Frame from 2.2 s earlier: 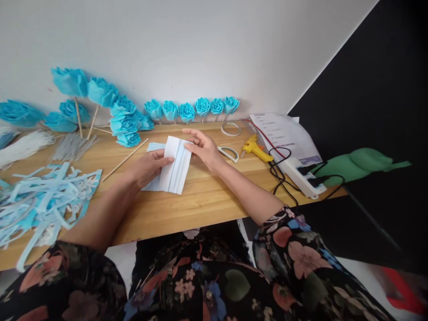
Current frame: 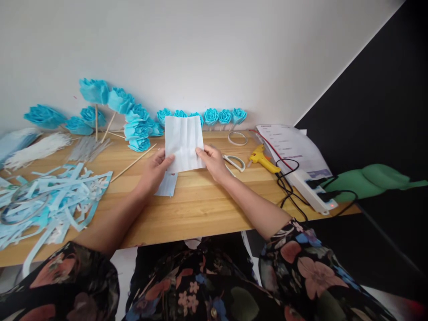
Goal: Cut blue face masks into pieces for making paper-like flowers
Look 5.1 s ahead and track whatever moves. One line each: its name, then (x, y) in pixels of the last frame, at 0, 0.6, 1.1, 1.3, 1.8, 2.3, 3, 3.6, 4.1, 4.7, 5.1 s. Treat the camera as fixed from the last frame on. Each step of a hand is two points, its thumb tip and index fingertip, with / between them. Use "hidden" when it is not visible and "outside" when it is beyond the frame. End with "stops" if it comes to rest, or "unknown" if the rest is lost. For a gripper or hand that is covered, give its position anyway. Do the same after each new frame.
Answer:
pleated blue and white face mask: (184, 144) (187, 147) (182, 150) (183, 149) (189, 145) (189, 145) (188, 146) (188, 147) (179, 167) (178, 166) (177, 161)
left hand: (177, 155)/(178, 152) (168, 160)/(165, 160) (171, 151)/(173, 153) (171, 158)/(168, 160) (170, 153)/(170, 151) (169, 149)/(163, 157) (167, 149)/(162, 154) (164, 145)/(169, 148) (176, 155)/(175, 144) (175, 153)/(175, 159) (169, 150)/(172, 150)
right hand: (196, 148)/(196, 155) (195, 151)/(197, 158) (195, 151)/(200, 161) (195, 151)/(200, 161) (198, 147)/(198, 154) (197, 148)/(198, 155) (198, 148)/(198, 155) (198, 149)/(198, 156) (188, 156)/(184, 154) (193, 151)/(195, 160) (198, 146)/(195, 155)

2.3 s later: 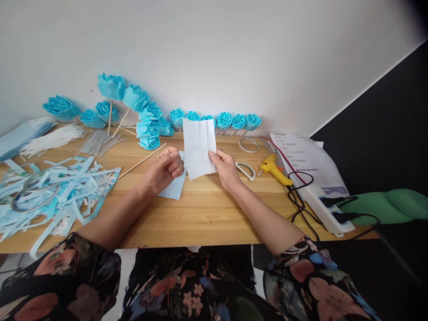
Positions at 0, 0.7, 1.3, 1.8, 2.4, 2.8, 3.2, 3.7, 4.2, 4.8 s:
pleated blue and white face mask: (200, 148) (199, 149) (199, 149) (187, 170) (187, 169) (186, 164) (192, 157) (187, 156) (186, 155) (195, 143)
left hand: (181, 152)/(174, 159) (179, 152)/(173, 156) (175, 147)/(179, 149) (186, 158)/(185, 146) (185, 156)/(184, 161) (179, 151)/(182, 152) (185, 155)/(190, 157) (180, 152)/(184, 152) (180, 150)/(184, 150) (188, 159)/(182, 173)
right hand: (208, 152)/(208, 159) (208, 152)/(208, 159) (208, 153)/(207, 160) (199, 160)/(194, 157) (204, 155)/(205, 164) (210, 150)/(205, 159) (205, 153)/(211, 166) (209, 151)/(206, 164) (198, 162)/(204, 172) (211, 150)/(218, 163)

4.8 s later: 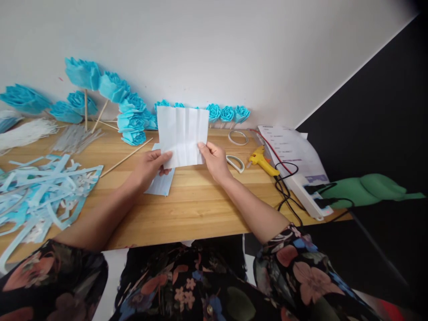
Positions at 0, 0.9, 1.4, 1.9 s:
pleated blue and white face mask: (183, 136) (172, 160) (171, 160) (173, 164)
left hand: (175, 154)/(169, 168) (167, 149)/(168, 153) (165, 149)/(163, 154) unknown
right hand: (199, 144)/(207, 156) (189, 153)/(184, 148) (194, 151)/(189, 140) (191, 154)/(185, 155)

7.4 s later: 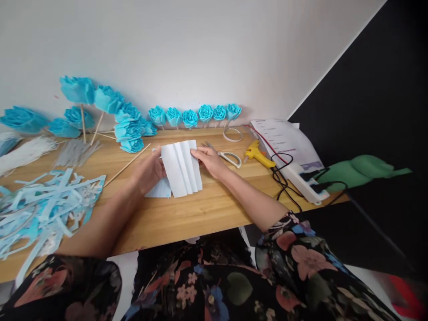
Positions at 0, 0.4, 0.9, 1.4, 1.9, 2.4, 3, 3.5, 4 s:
left hand: (165, 145)/(177, 150) (176, 160)/(173, 168) (163, 148)/(162, 164) (170, 157)/(168, 159) (158, 153)/(157, 144) (163, 158)/(158, 157) (175, 159)/(173, 165) (165, 152)/(169, 155) unknown
right hand: (189, 151)/(192, 159) (190, 150)/(192, 159) (190, 148)/(198, 160) (193, 147)/(198, 159) (190, 150)/(195, 161) (190, 150)/(195, 160) (191, 148)/(199, 160) (194, 144)/(194, 159) (188, 151)/(200, 162)

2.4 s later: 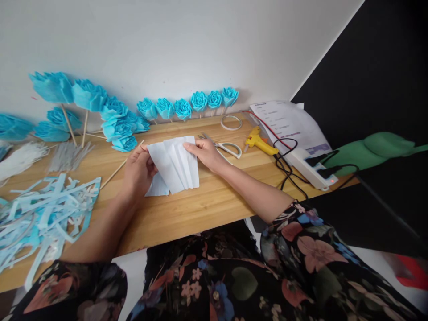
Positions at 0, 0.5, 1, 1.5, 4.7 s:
pleated blue and white face mask: (175, 164) (176, 164) (171, 162) (175, 161) (152, 126)
left hand: (156, 155)/(150, 154) (169, 155)/(168, 161) (158, 148)/(162, 151) unknown

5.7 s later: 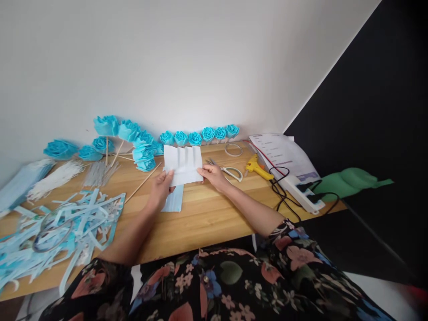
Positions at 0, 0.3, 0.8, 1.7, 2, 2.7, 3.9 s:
pleated blue and white face mask: (183, 165) (186, 165) (184, 177) (185, 180) (185, 180) (182, 184) (192, 196)
left hand: (175, 170)/(172, 184) (179, 173)/(177, 185) (180, 175)/(179, 170) (171, 174)/(173, 175) unknown
right hand: (197, 169)/(198, 176) (200, 165)/(198, 168) (197, 172)/(197, 176) (200, 171)/(195, 172) (199, 169)/(194, 170) (195, 185)/(186, 172) (194, 185)/(186, 171)

